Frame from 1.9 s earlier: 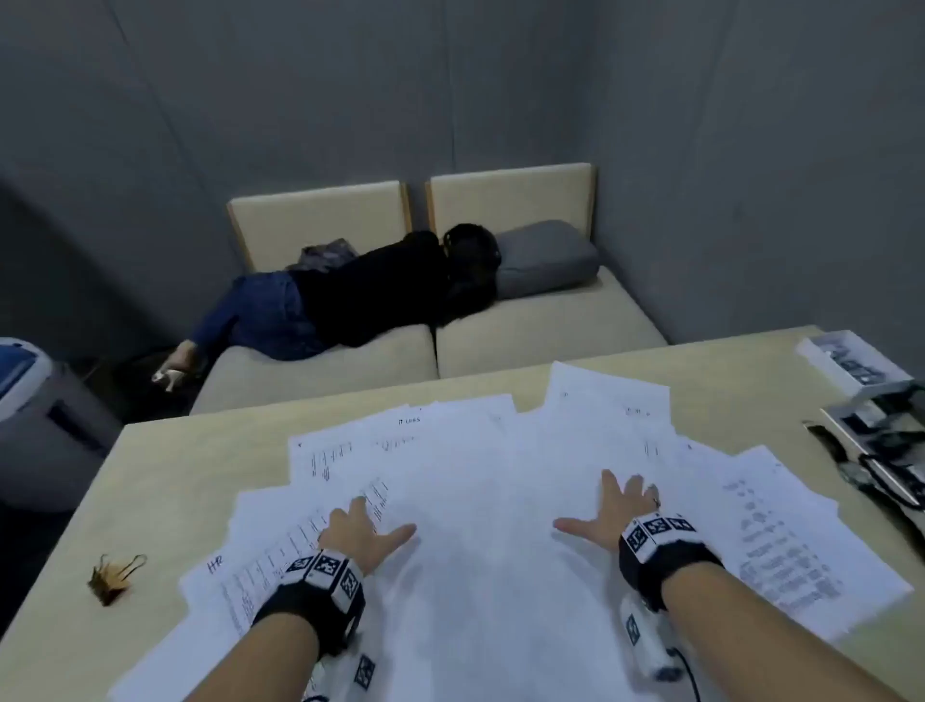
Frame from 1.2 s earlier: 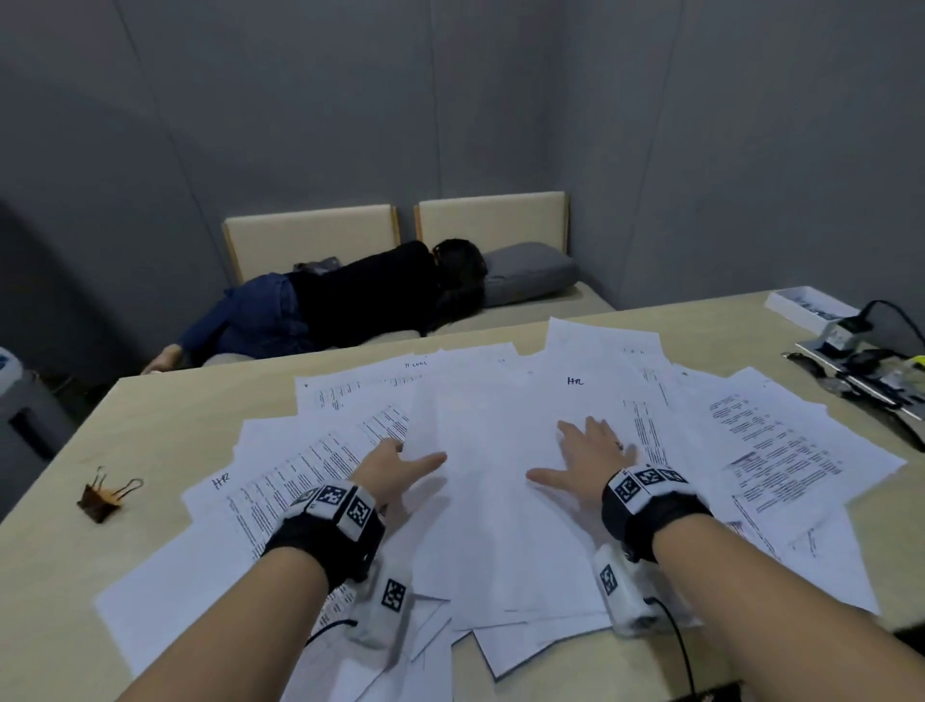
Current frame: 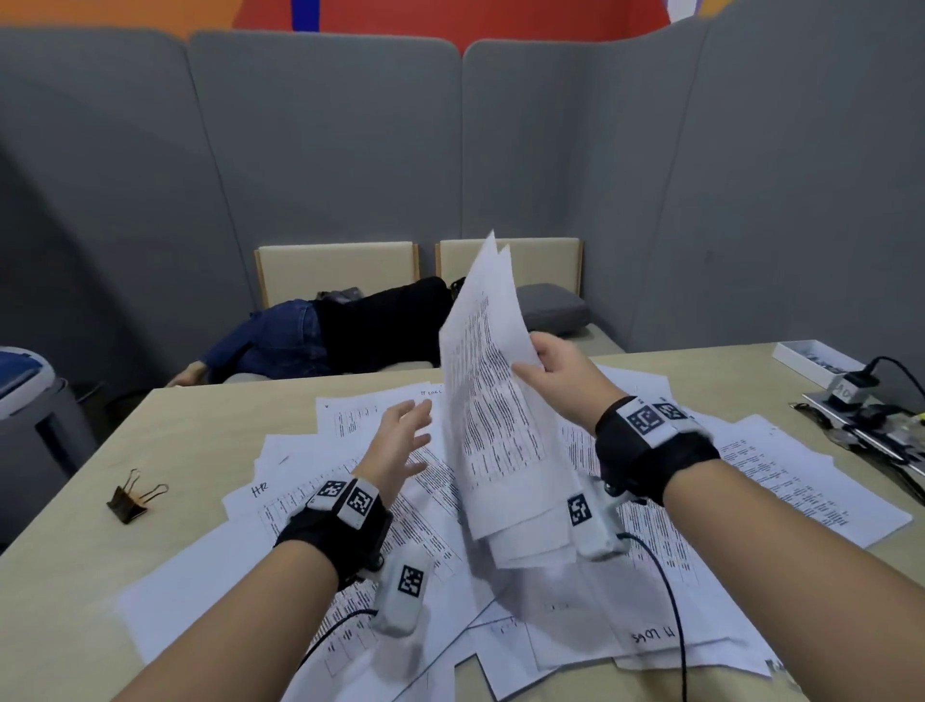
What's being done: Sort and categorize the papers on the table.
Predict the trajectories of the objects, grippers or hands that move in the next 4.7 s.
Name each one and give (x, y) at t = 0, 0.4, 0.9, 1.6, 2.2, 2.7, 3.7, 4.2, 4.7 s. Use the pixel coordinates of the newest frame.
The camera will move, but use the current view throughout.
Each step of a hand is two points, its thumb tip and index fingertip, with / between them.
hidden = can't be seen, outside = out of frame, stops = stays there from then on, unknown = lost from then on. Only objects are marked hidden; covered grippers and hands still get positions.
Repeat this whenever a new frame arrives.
stack of printed papers: (499, 405) (482, 383) (474, 490) (449, 503) (448, 512) (445, 509) (445, 505) (426, 564) (452, 530)
printed sheets marked HR: (631, 465) (631, 465) (631, 465) (631, 465) (622, 495) (633, 445) (599, 301) (522, 466) (515, 514)
left hand: (427, 395)/(419, 400) (421, 417)/(414, 403) (383, 500)/(370, 503) (399, 502)/(384, 502) (390, 507)/(363, 491) (391, 513)/(364, 505) (370, 457)/(358, 488) (392, 470)/(369, 498) (345, 479)/(347, 495)
right hand: (514, 363)/(499, 354) (548, 380)/(558, 360) (562, 471)/(569, 474) (501, 502)/(521, 488) (620, 501)/(701, 489) (680, 424)/(685, 447) (636, 299)/(645, 303) (558, 449)/(570, 456) (540, 493)/(552, 490)

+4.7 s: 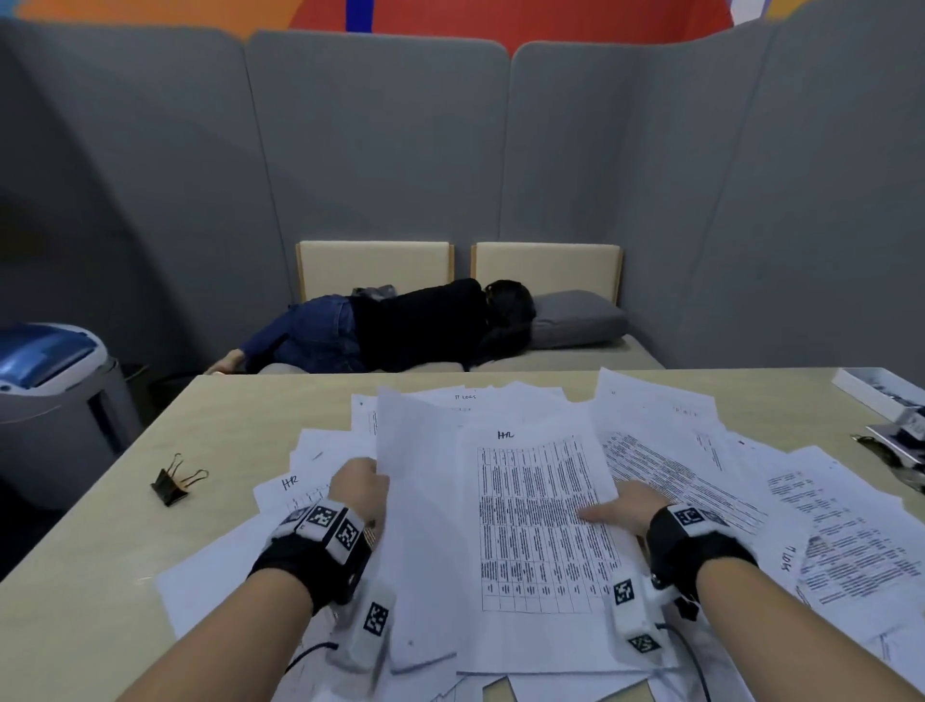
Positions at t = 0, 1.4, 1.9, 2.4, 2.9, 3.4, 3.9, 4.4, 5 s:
stack of printed papers: (484, 543) (505, 509) (487, 479) (484, 343) (478, 385) (348, 496) (338, 516) (342, 502) (443, 513)
printed table sheets marked HR: hidden hidden hidden (485, 521) (485, 521) (485, 521) (410, 508) (439, 517) (581, 374)
left hand: (378, 481)/(380, 498) (429, 457)/(381, 476) (435, 445)/(437, 426) (409, 336)/(398, 310) (421, 382)/(398, 365) (284, 499)/(287, 500) (261, 526)/(258, 516) (268, 513)/(269, 504) (374, 521)/(372, 517)
right hand: (577, 513)/(589, 510) (585, 491)/(585, 494) (526, 452)/(564, 436) (528, 366)/(555, 326) (520, 392)/(544, 362) (487, 503)/(519, 472) (461, 529)/(506, 483) (557, 471)/(563, 474) (679, 381)/(685, 402)

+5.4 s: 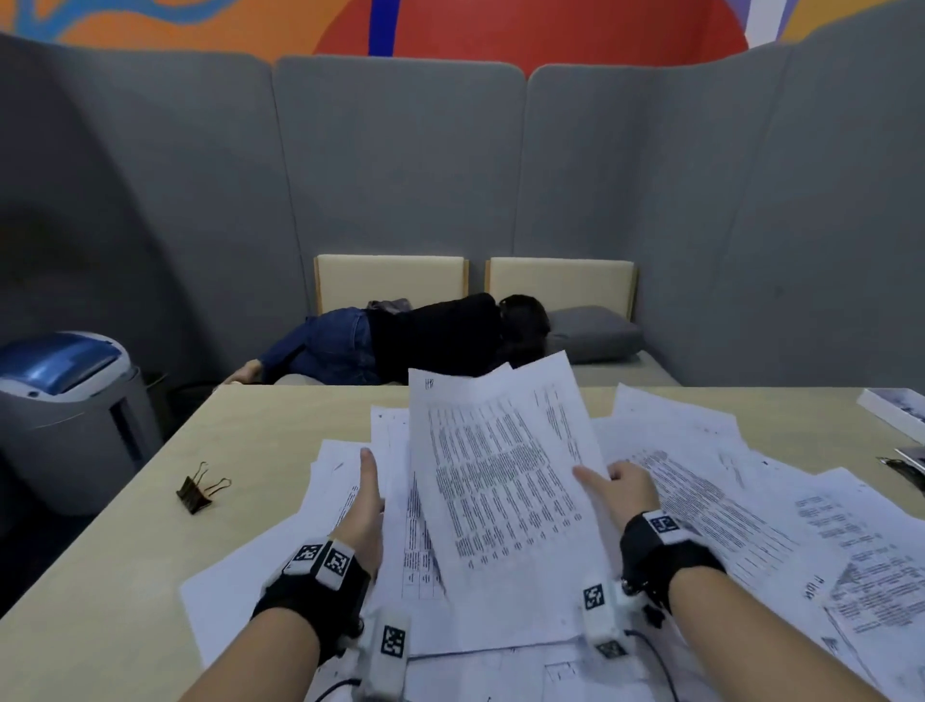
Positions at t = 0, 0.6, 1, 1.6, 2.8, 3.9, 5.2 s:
stack of printed papers: (470, 557) (471, 530) (469, 528) (473, 522) (475, 519) (472, 518) (479, 525)
printed table sheets marked HR: (503, 478) (467, 511) (478, 513) (485, 511) hidden hidden hidden
printed sheet marked IT Logs: (715, 514) (688, 508) (659, 520) (659, 514) (477, 506) (472, 505) hidden
white sheet with printed table: hidden hidden hidden hidden (657, 518) (625, 445) (479, 522)
printed table sheets: (635, 575) (635, 575) (635, 575) (635, 575) (635, 575) (635, 575) (632, 535)
left hand: (376, 455)/(433, 506) (419, 531)/(386, 520) (417, 527)/(378, 509) (418, 531)/(379, 511) (425, 526)/(393, 522) (425, 529)/(384, 516) (413, 524)/(392, 511)
right hand: (576, 468)/(616, 481) (615, 499)/(649, 493) (640, 509)/(673, 484) (695, 503)/(716, 491) (593, 481)/(619, 468) (670, 418)/(686, 432) (648, 525)/(697, 510)

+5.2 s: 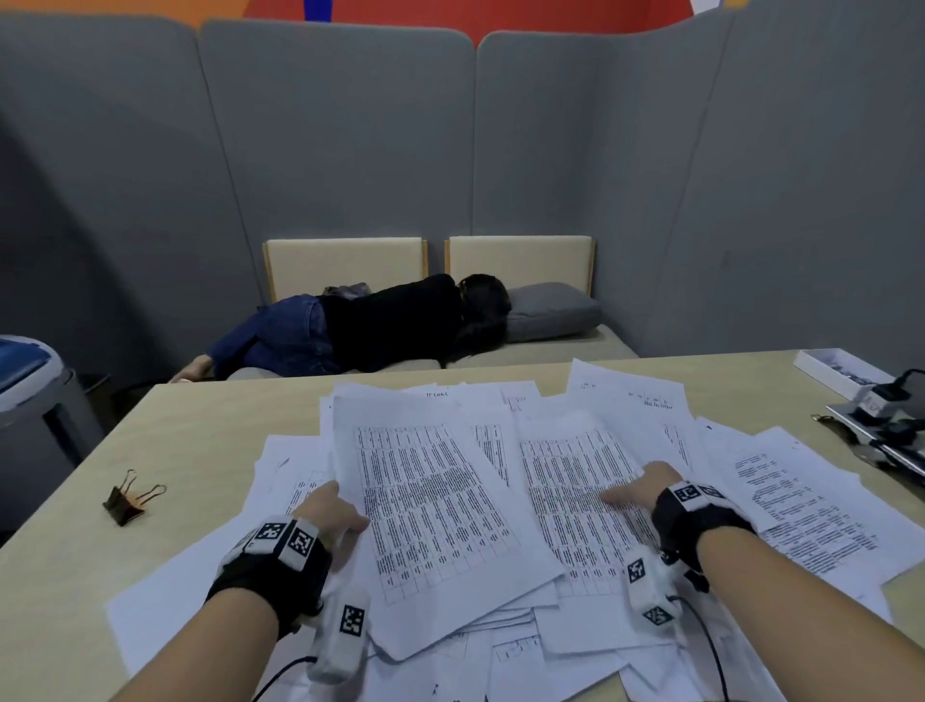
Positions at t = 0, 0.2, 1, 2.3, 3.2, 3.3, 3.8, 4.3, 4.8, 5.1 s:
stack of printed papers: (434, 510) (438, 491) (517, 499) (468, 387) (462, 387) (458, 394) (444, 416) (537, 484) (539, 514) (533, 513)
white sheet with printed table: (434, 507) (438, 484) (510, 492) hidden hidden hidden hidden hidden hidden hidden
printed table sheets: (585, 507) (590, 487) hidden hidden hidden hidden hidden hidden hidden hidden
bunch of printed sheets: hidden hidden (419, 610) (419, 610) (419, 610) (419, 610) (419, 610) (419, 610) (396, 588) (382, 573)
left hand: (365, 514)/(344, 503) (377, 505)/(374, 482) (455, 499)/(453, 477) (390, 380)/(371, 373) (359, 314)/(358, 309) (371, 320)/(365, 306) (381, 390)/(373, 372) (381, 506)/(333, 474) (378, 530)/(352, 529) (347, 515)/(308, 511)
right hand: (601, 495)/(648, 477) (610, 468)/(618, 472) (586, 430)/(579, 470) (528, 394)/(547, 364) (528, 347)/(556, 303) (517, 362)/(537, 308) (506, 416)/(503, 398) (589, 450)/(586, 437) (578, 504)/(595, 483) (573, 503)/(605, 474)

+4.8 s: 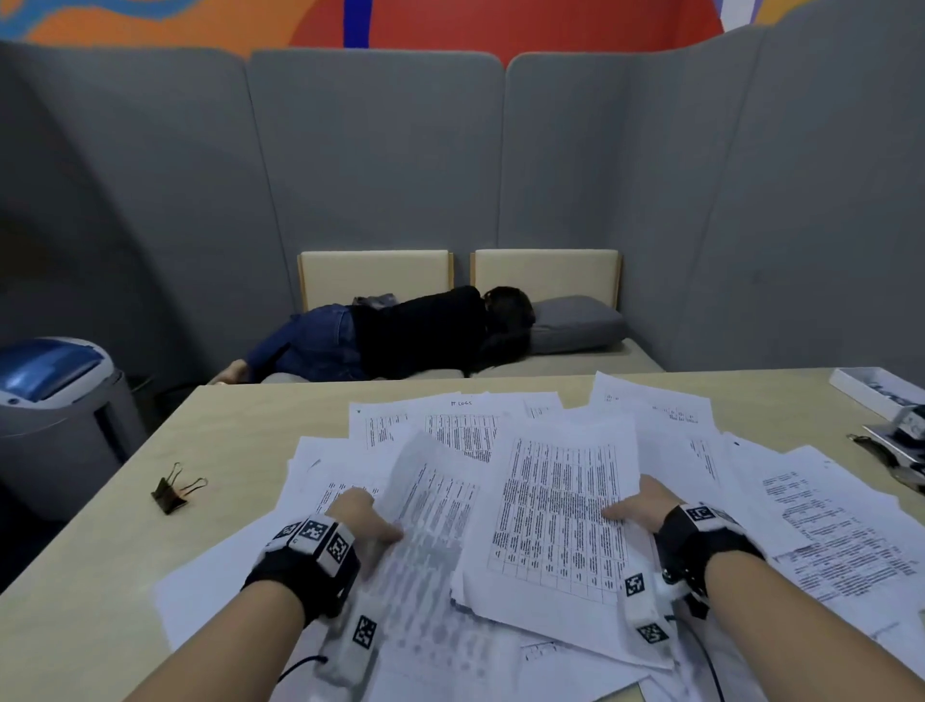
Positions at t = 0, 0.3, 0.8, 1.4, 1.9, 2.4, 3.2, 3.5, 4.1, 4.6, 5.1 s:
stack of printed papers: (559, 524) (553, 523) (552, 522) (553, 520) (550, 521) (578, 541) (547, 515) (549, 514) (547, 550) (543, 509) (546, 508)
bunch of printed sheets: (426, 564) (413, 554) (405, 559) (383, 547) (415, 329) (556, 457) (554, 495) (555, 496) hidden hidden hidden
single printed table sheet: (462, 434) (462, 434) (462, 434) (462, 434) (462, 434) (456, 453) (451, 466) (451, 388) (517, 403) (546, 495) (548, 496)
white sheet printed on one side: hidden hidden hidden hidden hidden (327, 488) (327, 488) (327, 488) (327, 488) (327, 488) (366, 536)
left hand: (402, 531)/(378, 528) (373, 515)/(336, 510) (368, 519)/(296, 497) (355, 482)/(323, 456) (387, 316)/(352, 304) (476, 429)/(418, 436) (449, 494)/(424, 496) (402, 398)/(395, 412) (450, 419)/(448, 425) (463, 483)/(442, 478) (349, 524)/(297, 485)
right hand: (599, 516)/(616, 495) (594, 514)/(627, 487) (597, 510)/(635, 485) (595, 504)/(632, 481) (598, 508)/(626, 488) (613, 443)/(607, 482) (594, 516)/(599, 500) (595, 516)/(600, 501) (627, 440)/(620, 485) (590, 513)/(594, 504) (595, 516)/(602, 499)

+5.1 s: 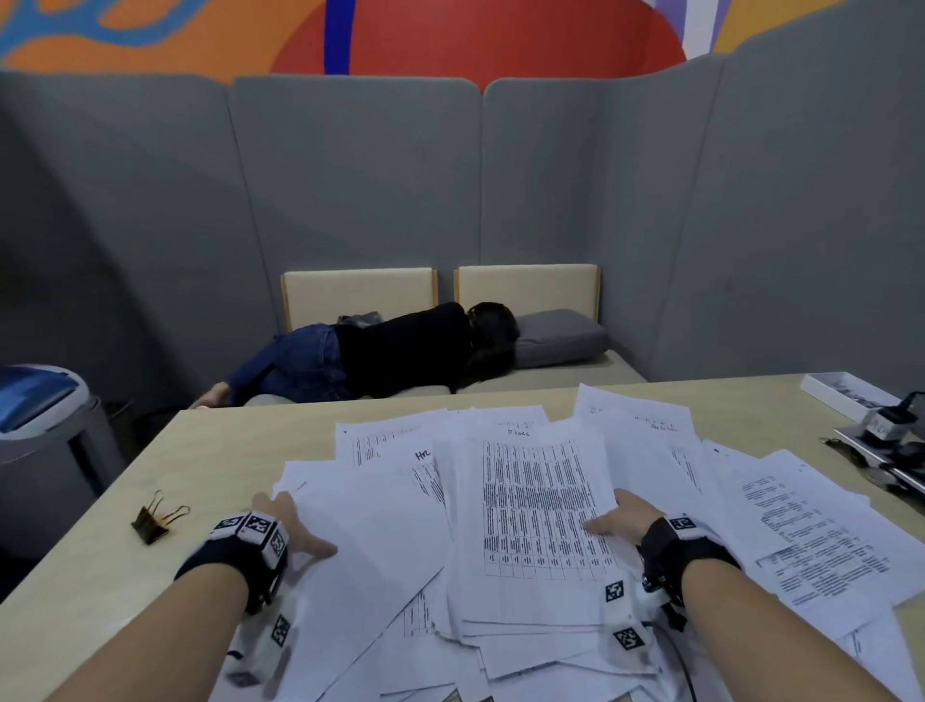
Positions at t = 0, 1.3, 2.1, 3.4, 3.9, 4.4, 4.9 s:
stack of printed papers: (535, 521) (575, 562) (538, 541) (494, 415) (495, 412) (492, 412) (486, 412)
white sheet printed on one side: (354, 557) (523, 506) (545, 521) hidden hidden hidden hidden
left hand: (337, 547)/(283, 509) (538, 476)/(526, 493) (480, 506)/(463, 493) (444, 337)/(370, 283) (416, 316)/(421, 295) (423, 317)/(404, 315) (406, 333)/(434, 351)
right hand: (583, 527)/(589, 510) (601, 450)/(606, 479) (594, 498)/(597, 505) (537, 400)/(543, 367) (540, 399)/(545, 380) (538, 407)/(540, 384) (533, 421)/(532, 409)

